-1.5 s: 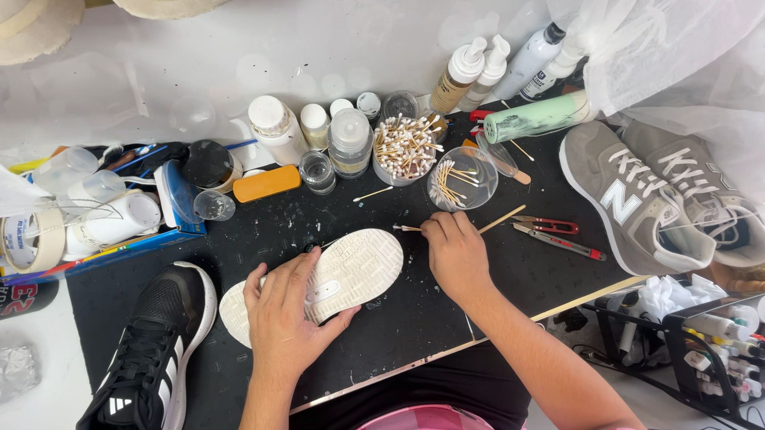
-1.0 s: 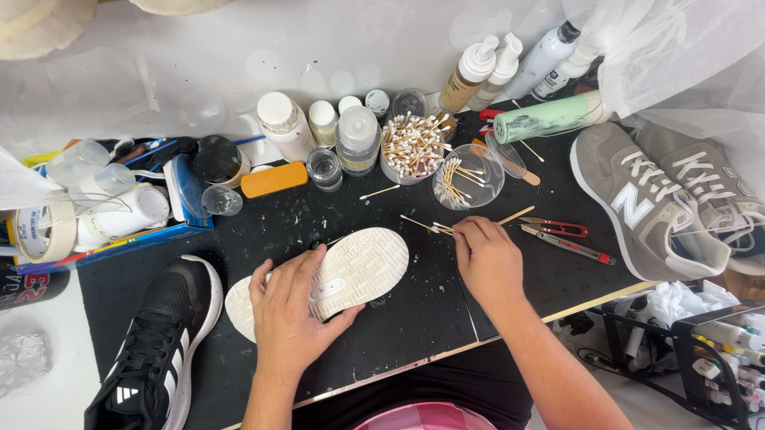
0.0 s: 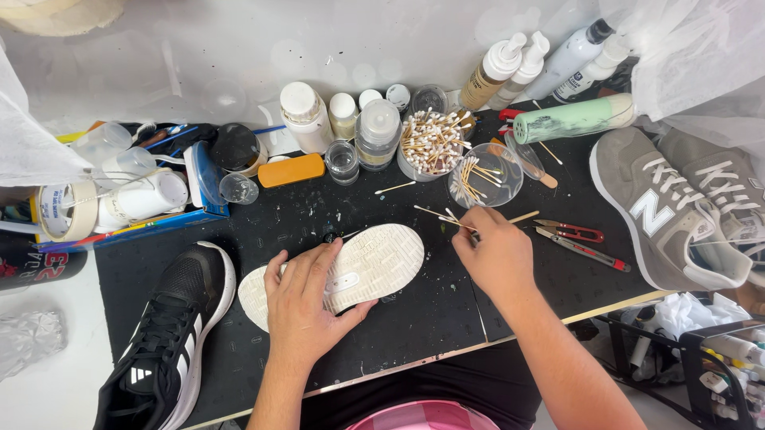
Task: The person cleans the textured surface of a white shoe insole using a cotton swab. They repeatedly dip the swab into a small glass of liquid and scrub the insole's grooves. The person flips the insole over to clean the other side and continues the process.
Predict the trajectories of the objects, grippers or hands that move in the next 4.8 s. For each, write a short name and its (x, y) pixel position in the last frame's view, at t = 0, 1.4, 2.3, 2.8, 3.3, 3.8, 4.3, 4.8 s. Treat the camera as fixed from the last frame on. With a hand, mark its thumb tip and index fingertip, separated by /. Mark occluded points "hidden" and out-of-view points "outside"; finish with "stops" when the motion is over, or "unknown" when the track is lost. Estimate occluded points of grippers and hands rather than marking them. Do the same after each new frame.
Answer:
black sneaker with white textured sole: (335, 276) (331, 275) (326, 271) (335, 278) (334, 277) (331, 297) (312, 307) (303, 275)
single cotton swab: (396, 188) (389, 196) (423, 220) (408, 214) (420, 213) (395, 275) (401, 248) (406, 241)
small bunch of cotton swabs: (445, 217) hidden (426, 204) stops
left hand: (372, 304)/(336, 241) (374, 303)/(336, 241) (343, 312)/(296, 244) (324, 331)/(271, 263) (306, 338)/(215, 265) (295, 293)/(299, 228) (313, 269)/(345, 229) (324, 304)/(290, 223)
right hand: (460, 234)/(468, 228) (399, 200)/(405, 198) (428, 228)/(428, 227) (416, 219)/(412, 214) (422, 216)/(416, 215) (399, 276)/(395, 277) (409, 241)/(403, 245) (412, 236)/(408, 242)

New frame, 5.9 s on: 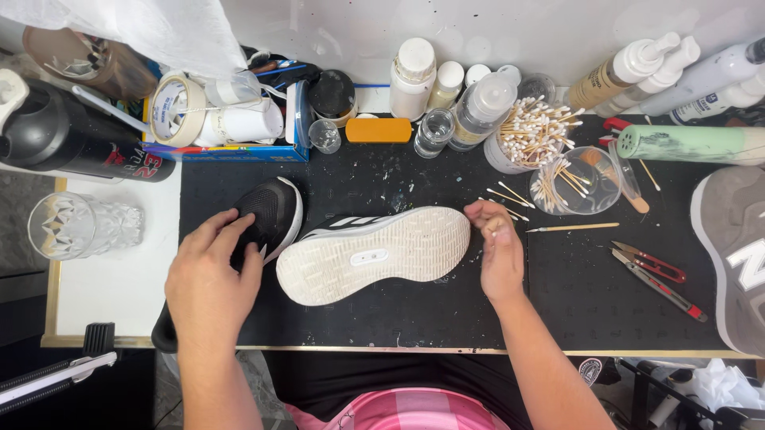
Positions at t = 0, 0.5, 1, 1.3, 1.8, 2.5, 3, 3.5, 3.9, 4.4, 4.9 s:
black sneaker with white textured sole: (373, 254) (376, 263) (391, 264) (376, 299) (374, 291) (380, 289) (364, 252) stops
black sneaker with white stripes: (237, 256) (234, 260) (214, 242) (244, 231) (237, 228) (237, 242) stops
single cotton swab: (494, 232) (489, 239) (517, 231) (491, 237) (489, 236) (491, 237) (521, 237) (499, 188) (454, 127) (453, 122) (447, 126)
left hand: (254, 246)/(246, 214) (294, 246)/(238, 183) (238, 242)/(255, 177) (268, 198)/(299, 168) (295, 241)/(297, 153) (358, 301)/(331, 231) (352, 289)/(367, 214) (369, 284)/(368, 214) stops
right hand: (501, 226)/(486, 240) (439, 256)/(481, 240) (473, 245)/(502, 241) (453, 255)/(484, 247) (449, 248)/(480, 248) (452, 246)/(484, 248) (495, 229)/(506, 241) (498, 193)/(499, 186) (464, 135)/(463, 125) (457, 129)/(466, 127) (450, 128)/(456, 123)

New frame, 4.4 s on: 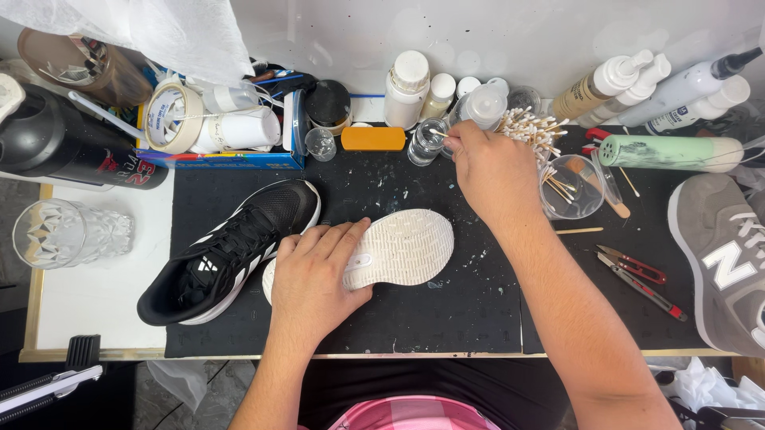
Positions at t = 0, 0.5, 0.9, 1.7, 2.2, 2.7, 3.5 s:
black sneaker with white textured sole: (362, 257) (363, 256) (365, 254) (403, 258) (400, 256) (396, 264) (403, 258)
single cotton swab: (445, 135) (440, 139) (446, 136) (469, 223) (473, 227) (452, 233) (471, 275)
left hand: (367, 289)/(365, 218) (368, 289)/(366, 218) (368, 288)/(366, 217) (412, 289)/(417, 218) (378, 307)/(335, 213) (361, 269)/(350, 182) (425, 294)/(405, 207)
right hand: (449, 142)/(457, 139) (443, 140)/(448, 136) (450, 141)/(454, 135) (473, 229)/(469, 220) (476, 230)/(474, 225) (465, 230)/(464, 230) (467, 278)/(469, 272)

